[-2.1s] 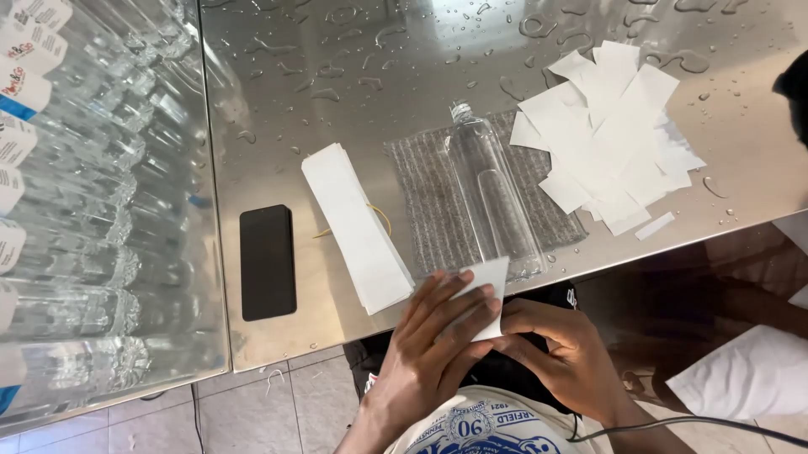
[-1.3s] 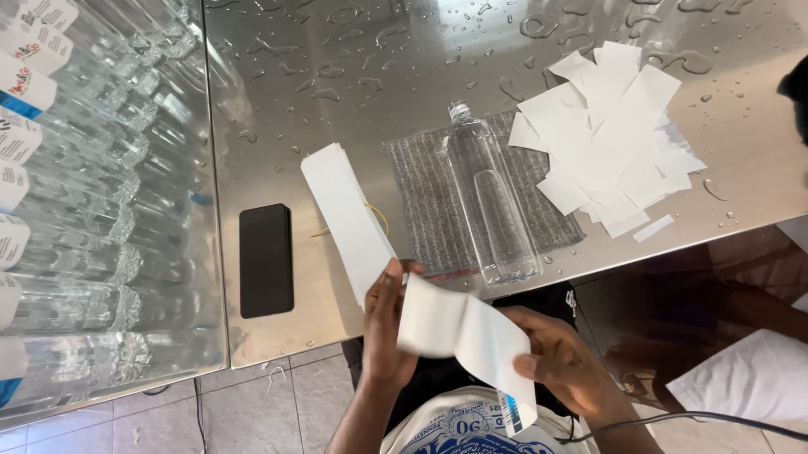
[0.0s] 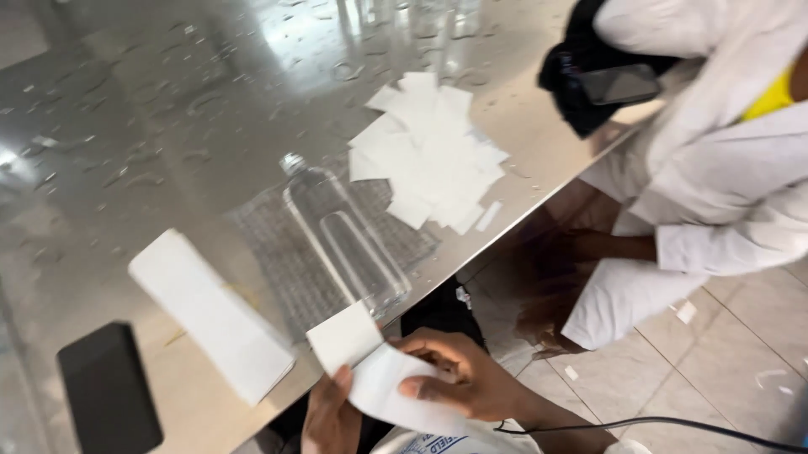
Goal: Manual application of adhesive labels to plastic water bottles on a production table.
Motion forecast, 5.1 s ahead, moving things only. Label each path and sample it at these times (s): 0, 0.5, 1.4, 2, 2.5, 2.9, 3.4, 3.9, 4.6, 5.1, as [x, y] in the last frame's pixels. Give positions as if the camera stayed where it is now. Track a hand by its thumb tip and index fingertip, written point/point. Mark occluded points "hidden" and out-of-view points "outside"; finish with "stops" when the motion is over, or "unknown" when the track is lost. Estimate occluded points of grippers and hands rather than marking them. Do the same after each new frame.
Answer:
white and blue adhesive label: [398, 385] [409, 385] [516, 330] [491, 251] [347, 291] [326, 342] [267, 381] [252, 361] [261, 339] [284, 323]
white backing paper strip: [343, 337] [341, 331] [382, 222] [444, 152] [444, 152] hidden hidden hidden hidden hidden
white backing paper strip: hidden hidden hidden hidden hidden hidden hidden [372, 253] [372, 272] [391, 241]
left hand: [347, 371]/[368, 335] [335, 354]/[373, 331] [362, 209]/[397, 201] [459, 287]/[472, 273] [367, 326]/[372, 284] [357, 390]/[359, 364] [291, 432]/[282, 364] [212, 412]/[230, 367] [279, 372]/[241, 337] [299, 354]/[269, 316]
right hand: [405, 390]/[387, 362] [431, 381]/[409, 357] [547, 326]/[524, 302] [518, 261]/[520, 215] [430, 334]/[436, 295] [408, 351]/[402, 318] unknown

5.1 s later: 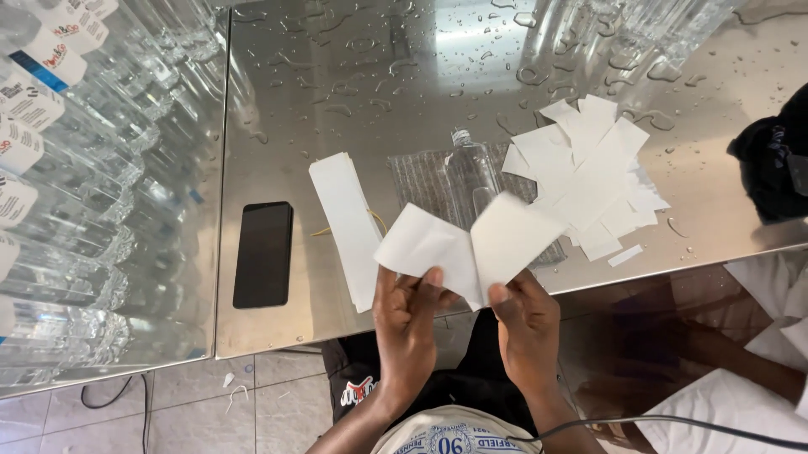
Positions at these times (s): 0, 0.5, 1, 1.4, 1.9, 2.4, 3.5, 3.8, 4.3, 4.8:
white and blue adhesive label: [427, 250] [421, 261] [388, 226] [521, 227] [580, 234] [539, 312] [493, 194] [486, 170] [481, 178] [482, 182]
white backing paper strip: [510, 237] [523, 247] [624, 183] [625, 158] stops
left hand: [436, 276]/[419, 238] [412, 275]/[390, 234] [411, 269]/[360, 227] [528, 279]/[552, 261] [527, 314]/[567, 276] [552, 325]/[550, 242] [447, 190]/[429, 181] [443, 159]/[431, 164] [438, 157]/[414, 162] [437, 159]/[414, 167]
right hand: [494, 289]/[482, 267] [542, 257]/[531, 249] [627, 152]/[659, 125] [562, 320]/[553, 231] [580, 266]/[575, 247] [614, 314]/[584, 313] [534, 187]/[533, 187] [519, 160]/[528, 142] [513, 156]/[524, 143] [511, 155]/[524, 146]

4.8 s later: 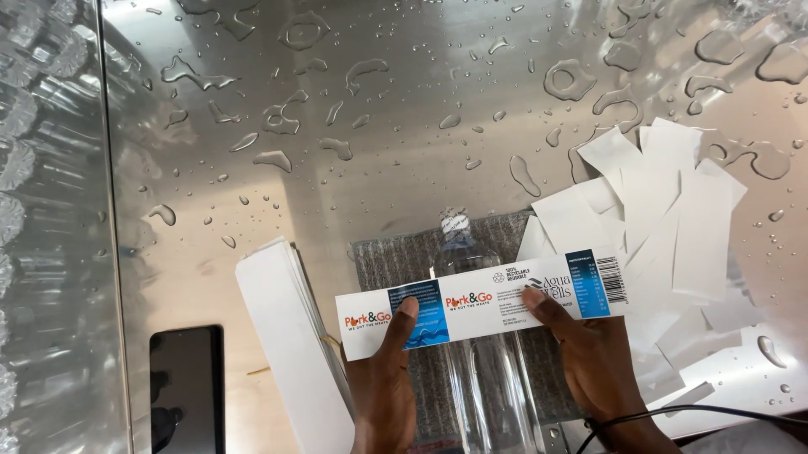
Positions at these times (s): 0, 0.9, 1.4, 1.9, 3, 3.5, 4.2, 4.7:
clear plastic water bottle: [487, 353] [487, 353] [487, 353] outside outside outside outside outside
white and blue adhesive label: [482, 303] [476, 298] [482, 302] [539, 426] outside outside outside outside
left hand: [412, 300]/[382, 286] [421, 304]/[409, 301] [435, 344]/[405, 311] outside outside outside outside/[447, 451] outside/[446, 442]
right hand: [528, 291]/[548, 256] [512, 304]/[520, 293] [522, 341]/[534, 306] [593, 431]/[602, 452] unknown

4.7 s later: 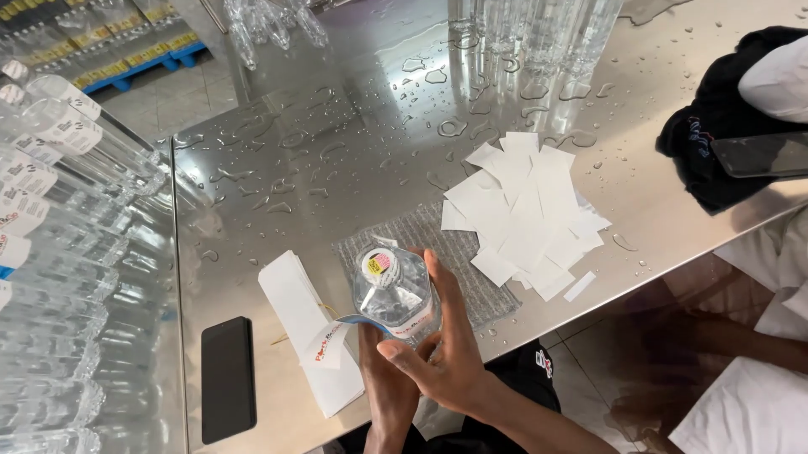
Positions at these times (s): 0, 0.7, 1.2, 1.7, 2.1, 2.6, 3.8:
clear plastic water bottle: [398, 296] [403, 307] [407, 309] [394, 335] [363, 407] outside outside
white and blue adhesive label: [410, 324] [430, 330] [433, 327] [425, 338] [394, 397] [382, 440] outside
left hand: [416, 327]/[386, 296] [422, 349]/[396, 313] [421, 352]/[411, 321] [398, 411]/[345, 369] outside/[322, 401] outside outside/[315, 407]
right hand: [388, 343]/[431, 254] [386, 351]/[405, 243] [411, 358]/[408, 272] [394, 375]/[414, 303] [372, 406]/[407, 350] [371, 428]/[379, 382] outside/[310, 433]

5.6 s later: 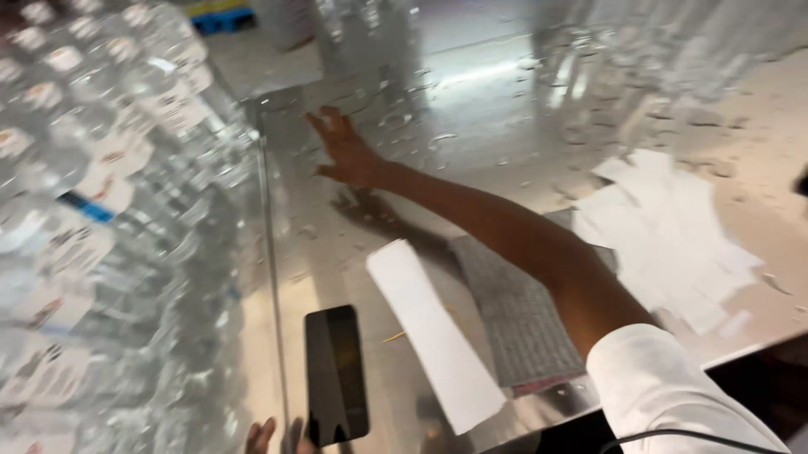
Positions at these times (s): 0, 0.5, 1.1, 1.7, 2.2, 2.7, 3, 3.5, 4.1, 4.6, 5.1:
clear plastic water bottle: hidden [759, 17] [747, 36] [598, 220] [560, 316] [554, 308] stops
white and blue adhesive label: hidden hidden hidden hidden [433, 351] [434, 371] outside outside outside outside outside
right hand: [308, 169]/[309, 109] [714, 15]/outside [683, 5]/outside [585, 178]/[607, 130] [518, 267]/[567, 254] [541, 448]/[538, 416] outside outside outside/[592, 452] outside outside

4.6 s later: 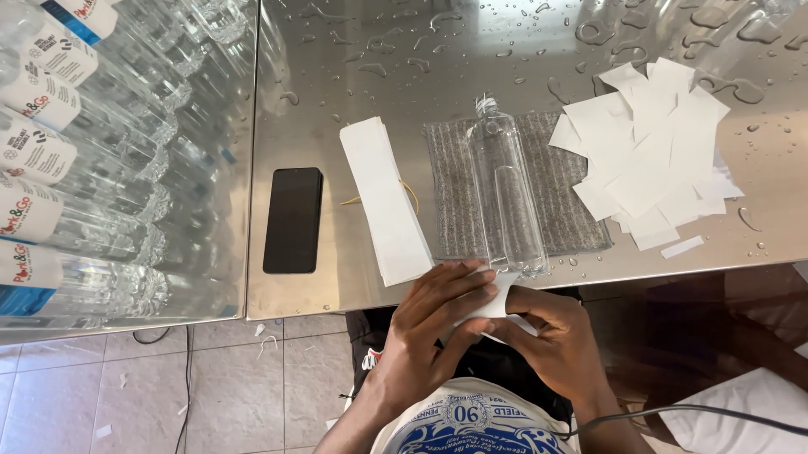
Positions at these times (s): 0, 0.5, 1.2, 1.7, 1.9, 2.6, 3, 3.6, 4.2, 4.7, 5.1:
white and blue adhesive label: [492, 300] [487, 335] [500, 311] [502, 312] [499, 308] [492, 314] [507, 319] [688, 343] [681, 296] [580, 261] [576, 281]
white backing paper strip: hidden [435, 276] hidden hidden hidden [465, 285] [468, 278] [647, 146] hidden hidden hidden
left hand: [484, 321]/[494, 290] [421, 267]/[437, 275] [475, 296]/[486, 277] [477, 292]/[490, 275] [474, 284]/[493, 276] [467, 278]/[478, 287] [464, 258]/[475, 266] [656, 127]/[626, 148] [628, 303]/[637, 302] [579, 290]/[587, 270] [589, 309]/[594, 302]
right hand: [482, 325]/[487, 324] [495, 347]/[486, 307] [496, 328]/[494, 295] [491, 323]/[484, 300] [491, 322]/[482, 304] [492, 330]/[481, 307] [521, 345]/[512, 321] [686, 340]/[680, 317] [687, 327]/[703, 292] [613, 330]/[628, 296] [621, 333]/[611, 311]

